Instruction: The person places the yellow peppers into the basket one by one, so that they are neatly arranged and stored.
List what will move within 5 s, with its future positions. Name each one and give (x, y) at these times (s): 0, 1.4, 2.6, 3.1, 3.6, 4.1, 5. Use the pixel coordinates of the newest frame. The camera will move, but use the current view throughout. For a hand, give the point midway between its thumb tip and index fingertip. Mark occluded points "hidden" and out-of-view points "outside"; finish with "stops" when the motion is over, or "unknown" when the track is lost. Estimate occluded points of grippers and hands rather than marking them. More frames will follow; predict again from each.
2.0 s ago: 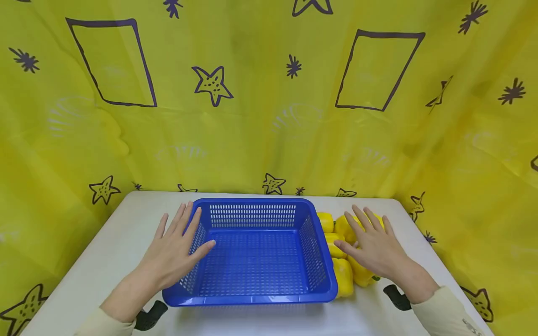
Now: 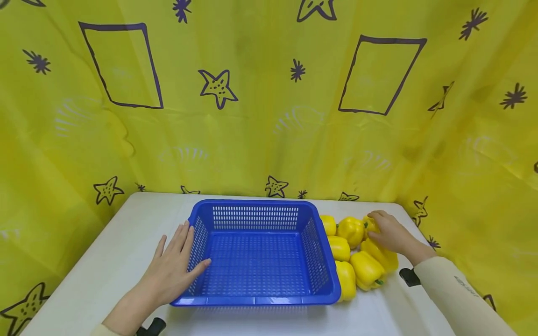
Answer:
yellow bell pepper: (373, 227) (377, 227) (382, 225) (383, 221) (377, 217) (367, 215) (332, 212)
left hand: (204, 244) (204, 244) (201, 242) (201, 242) (201, 242) (201, 242) (192, 239)
right hand: (372, 226) (382, 224) (385, 221) (383, 214) (377, 211) (366, 209) (331, 207)

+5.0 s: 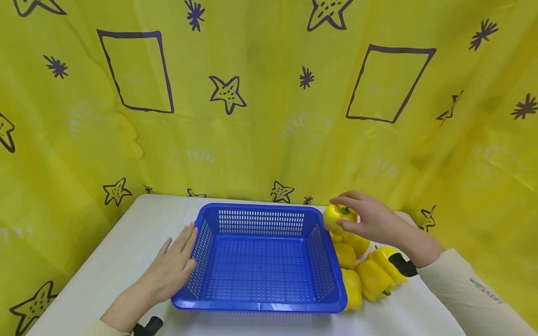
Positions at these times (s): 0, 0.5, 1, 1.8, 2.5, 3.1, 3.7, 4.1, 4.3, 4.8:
yellow bell pepper: (339, 218) (312, 225) (290, 229) (264, 237) (245, 243) (229, 245) (219, 243) stops
right hand: (338, 214) (311, 220) (290, 225) (263, 233) (243, 241) (227, 243) (218, 240) (216, 241) (217, 239) (221, 238)

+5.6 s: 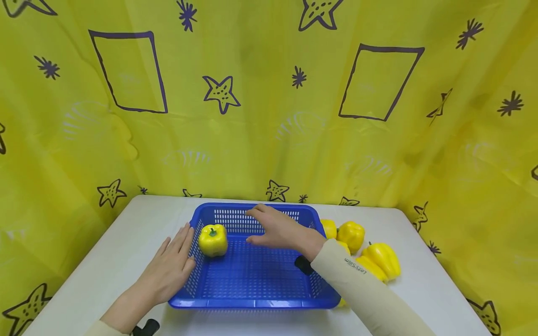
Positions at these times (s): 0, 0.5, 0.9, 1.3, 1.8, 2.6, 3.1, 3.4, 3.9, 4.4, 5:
yellow bell pepper: (383, 259) (383, 259) (383, 259) (383, 259) (383, 259) (383, 259) (379, 257) (377, 251) (378, 251) stops
right hand: (250, 227) (277, 227) (300, 228) (327, 227) (353, 234) (377, 246) (379, 249) (382, 246) (388, 252) stops

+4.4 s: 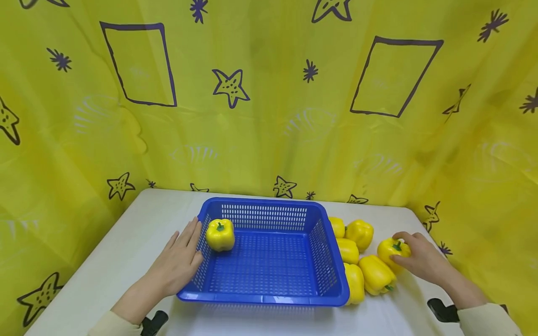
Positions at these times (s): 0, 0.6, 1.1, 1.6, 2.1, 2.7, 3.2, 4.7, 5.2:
yellow bell pepper: (393, 254) (393, 253) (394, 249) (389, 240) (376, 231) (352, 222) (335, 216) (275, 235) (258, 243)
right hand: (397, 248) (397, 247) (396, 244) (391, 235) (378, 224) (354, 218) (336, 214) (275, 233) (260, 241)

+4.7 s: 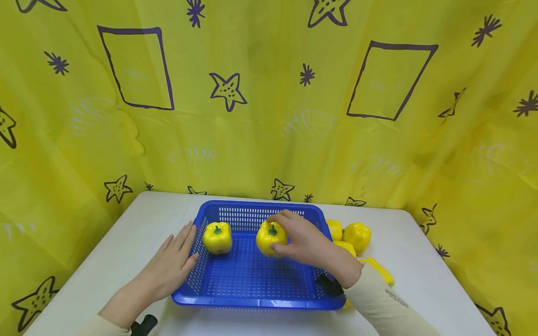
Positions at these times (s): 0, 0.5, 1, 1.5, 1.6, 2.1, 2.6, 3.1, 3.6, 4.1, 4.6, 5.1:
yellow bell pepper: (272, 238) (254, 246) (242, 251) (228, 256) (225, 258) (217, 264) stops
right hand: (272, 236) (257, 244) (244, 249) (229, 254) (227, 256) (218, 262) (215, 263) (214, 265) (224, 257) (249, 245) (279, 237) (311, 233)

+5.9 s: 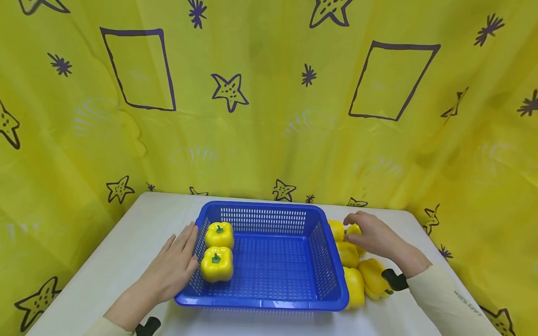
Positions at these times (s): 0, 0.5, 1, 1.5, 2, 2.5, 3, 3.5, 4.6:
yellow bell pepper: (356, 237) (356, 237) (359, 240) (368, 243) (372, 244) (372, 245) (365, 242) stops
right hand: (348, 234) (354, 234) (361, 242) (370, 242) (372, 244) (369, 246) (371, 245) (373, 242) (366, 241)

